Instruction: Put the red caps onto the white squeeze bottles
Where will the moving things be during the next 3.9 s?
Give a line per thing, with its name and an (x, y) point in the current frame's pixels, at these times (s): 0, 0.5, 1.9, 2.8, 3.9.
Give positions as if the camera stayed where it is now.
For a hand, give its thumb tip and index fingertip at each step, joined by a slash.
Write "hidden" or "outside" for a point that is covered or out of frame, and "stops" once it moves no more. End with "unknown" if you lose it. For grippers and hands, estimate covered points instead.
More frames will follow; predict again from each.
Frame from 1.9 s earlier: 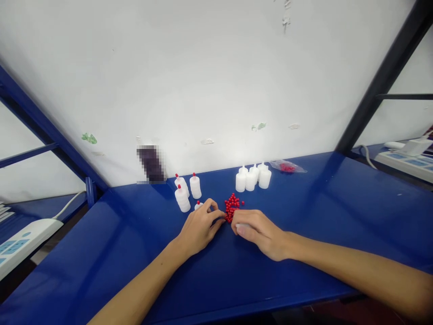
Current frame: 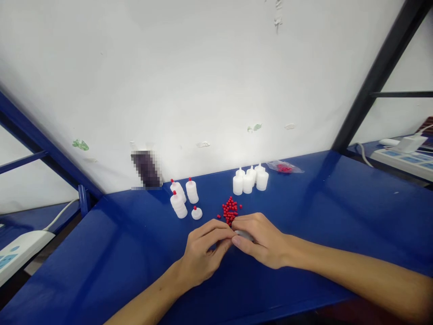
white squeeze bottle top: (244, 237) hidden hidden (241, 243) (194, 203)
small red cap: (219, 217) hidden (223, 230) (229, 231) (188, 198)
small red cap: (234, 233) hidden (194, 204) (194, 204) hidden
left hand: (230, 238)/(238, 238) (223, 226)/(226, 226) (222, 236)/(222, 231) (231, 233)/(235, 233) (191, 200)/(190, 201)
right hand: (230, 237)/(247, 243) (222, 224)/(234, 231) (240, 221)/(231, 226) (229, 230)/(229, 222) (277, 154)/(271, 145)

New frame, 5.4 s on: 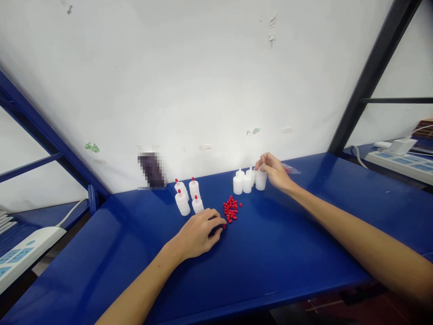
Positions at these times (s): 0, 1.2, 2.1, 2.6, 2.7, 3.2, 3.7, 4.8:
white squeeze bottle: (260, 180) (241, 227) (242, 234) (242, 232) (241, 223) (244, 218) (241, 217) (239, 211)
white squeeze bottle top: hidden hidden hidden (233, 232) (205, 207) (196, 196) stops
small red cap: (224, 227) (216, 220) (221, 226) (224, 230) (196, 208) (192, 193) stops
left hand: (220, 228)/(228, 225) (216, 221)/(219, 224) (240, 243)/(230, 246) (224, 234)/(221, 238) (201, 209)/(200, 215) (193, 198)/(191, 197) (206, 209)/(205, 212) (227, 226)/(231, 220)
right hand: (261, 169)/(264, 163) (233, 233)/(236, 237) (227, 242)/(248, 244) (227, 244)/(241, 243) (227, 237)/(238, 234) (239, 211)/(240, 225) (236, 213)/(238, 226) (233, 215)/(233, 218)

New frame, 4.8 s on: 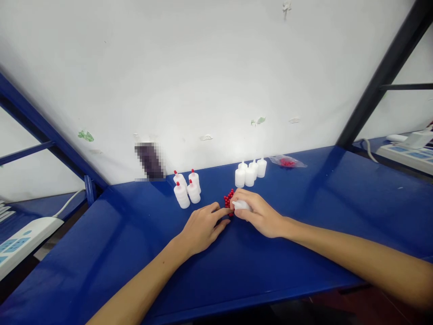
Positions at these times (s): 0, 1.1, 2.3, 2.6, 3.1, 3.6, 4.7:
small red cap: hidden (250, 240) (182, 170) hidden hidden hidden hidden
left hand: (227, 220)/(231, 214) (250, 241)/(254, 239) (182, 169)/(181, 170) (188, 174)/(187, 170) (189, 184)/(187, 182) (193, 185)/(193, 176) (197, 167)/(196, 166)
right hand: (234, 209)/(234, 213) (245, 211)/(243, 211) (228, 213)/(240, 222) (230, 214)/(243, 222) (232, 209)/(242, 219) (233, 210)/(243, 218) (230, 208)/(233, 210)

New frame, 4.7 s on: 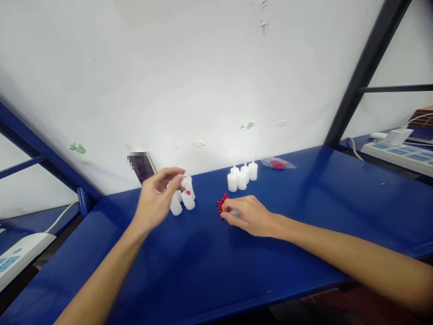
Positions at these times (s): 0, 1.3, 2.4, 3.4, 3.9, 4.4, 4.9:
small red cap: hidden hidden hidden (205, 193) (205, 193) (197, 198) (199, 198)
left hand: (185, 176)/(185, 175) (216, 216)/(201, 230) (225, 219)/(224, 221) (206, 211)/(206, 214) (204, 206)/(207, 194) (202, 209)/(207, 207) (205, 211)/(207, 202)
right hand: (221, 213)/(225, 216) (181, 189)/(191, 190) (229, 205)/(238, 218) (234, 210)/(245, 219) (233, 215)/(241, 221) (232, 215)/(243, 223) (230, 217)/(241, 223)

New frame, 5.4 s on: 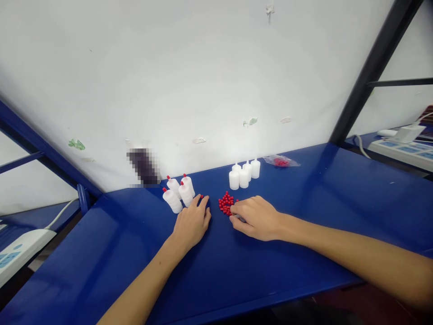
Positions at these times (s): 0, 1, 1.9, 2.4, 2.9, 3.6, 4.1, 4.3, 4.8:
white squeeze bottle: hidden hidden (241, 214) hidden hidden (240, 226) hidden hidden hidden
white squeeze bottle top: hidden hidden (216, 216) (192, 219) (171, 223) stops
small red cap: (202, 196) (232, 217) (205, 216) (185, 216) (168, 217) stops
small red cap: hidden hidden hidden hidden hidden (232, 225) (195, 219) (183, 217) (154, 212)
left hand: (207, 208)/(208, 198) (229, 221)/(233, 211) (209, 219)/(208, 221) (179, 215)/(179, 210) (218, 217)/(226, 216) (229, 229)/(241, 219) (233, 229)/(240, 225) (234, 231)/(240, 230) (158, 213)/(159, 214)
right hand: (232, 217)/(242, 223) (235, 222)/(234, 220) (227, 216)/(225, 211) (236, 218)/(236, 214) (226, 209)/(227, 212) (223, 231)/(221, 221) (233, 229)/(222, 221) (232, 232)/(221, 223) (237, 198)/(240, 192)

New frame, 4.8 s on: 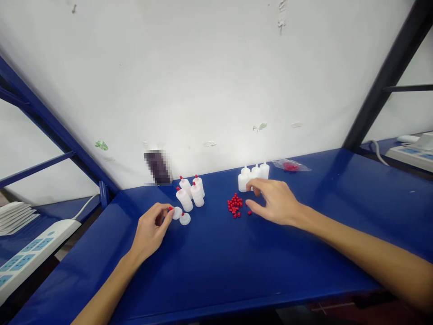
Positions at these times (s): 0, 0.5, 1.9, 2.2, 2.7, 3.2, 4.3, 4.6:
white squeeze bottle: hidden hidden hidden hidden (198, 213) (183, 212) stops
small red cap: (170, 209) (181, 210) (181, 210) (181, 210) hidden hidden hidden hidden
small red cap: (250, 213) hidden hidden hidden (185, 208) (178, 203) (179, 206) (179, 206)
left hand: (173, 210)/(173, 211) (173, 212)/(174, 211) (241, 230)/(245, 229) (239, 232)/(243, 231) (191, 209)/(189, 213) (181, 204)/(177, 206) (228, 227)/(229, 230) (237, 219)/(239, 215)
right hand: (247, 200)/(250, 194) (253, 214)/(255, 218) (242, 229)/(226, 212) (240, 230)/(227, 216) (242, 209)/(237, 206) (285, 156)/(279, 162) (259, 158)/(252, 159) (268, 159)/(263, 157)

